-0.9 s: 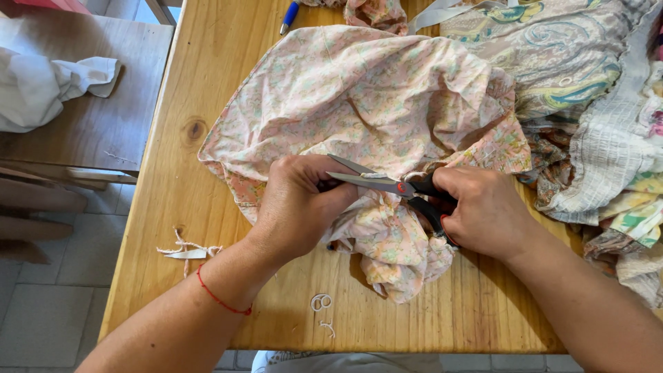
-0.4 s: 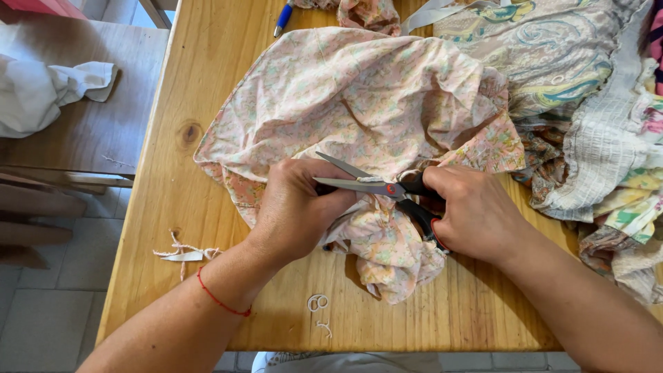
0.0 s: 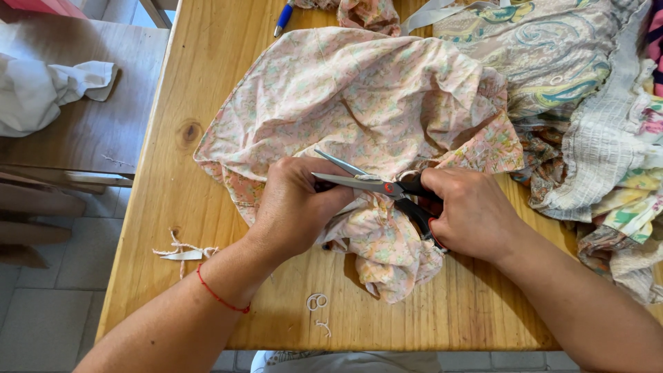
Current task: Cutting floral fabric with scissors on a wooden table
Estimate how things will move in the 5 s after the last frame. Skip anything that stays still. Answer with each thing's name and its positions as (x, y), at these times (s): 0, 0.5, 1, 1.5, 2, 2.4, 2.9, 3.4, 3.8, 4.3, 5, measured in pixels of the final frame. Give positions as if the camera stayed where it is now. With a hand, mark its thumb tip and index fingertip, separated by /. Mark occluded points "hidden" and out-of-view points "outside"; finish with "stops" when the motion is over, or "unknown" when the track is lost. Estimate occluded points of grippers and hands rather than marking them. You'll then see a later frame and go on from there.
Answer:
black and red handled scissors: (390, 188) (386, 188) (427, 162) (471, 115) (541, 85) (504, 42) (625, 103) (551, 90) (522, 99) (620, 78) (522, 113)
large pink floral fabric: (357, 137) (356, 138) (358, 145) (345, 168) (353, 200) (348, 192) (356, 201) (354, 231) (352, 226) (364, 232) (346, 235)
small snipped fabric scrap: hidden hidden (264, 268) (172, 322) (172, 322) (172, 322) (172, 322) hidden hidden hidden hidden
left hand: (360, 191)/(365, 181) (364, 193)/(367, 186) (346, 211)/(348, 210) (382, 283)/(402, 208) (332, 100)/(325, 84) (339, 59)/(341, 45) (194, 199)/(197, 194) (345, 149)/(350, 151) (362, 170)/(357, 162) (337, 132)/(343, 127) (424, 197)/(416, 201)
right hand: (428, 216)/(425, 200) (431, 213)/(424, 197) (419, 211)/(425, 193) (446, 172)/(458, 147) (491, 130)/(514, 118) (439, 105)/(468, 96) (534, 185)/(532, 170) (500, 153)/(513, 135) (485, 154)/(496, 148) (515, 144)/(529, 139) (444, 187)/(453, 187)

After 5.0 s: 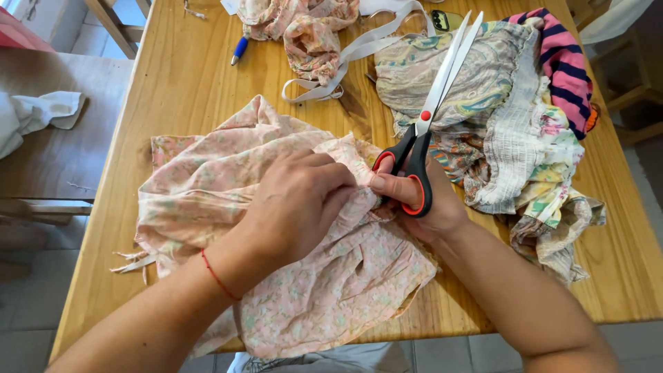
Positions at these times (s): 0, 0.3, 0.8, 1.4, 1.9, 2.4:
black and red handled scissors: (426, 116) (424, 120) (426, 117) (427, 118) (412, 127) (426, 136)
left hand: (353, 189)/(349, 194) (348, 191)/(343, 196) (339, 188)/(346, 191) (329, 184)/(333, 184) (346, 194)/(357, 190) (344, 193)/(352, 188)
right hand: (372, 181)/(382, 182) (371, 180)/(383, 182) (373, 174)/(385, 176) (372, 174)/(384, 178) (365, 185)/(373, 192) (359, 190)/(371, 174)

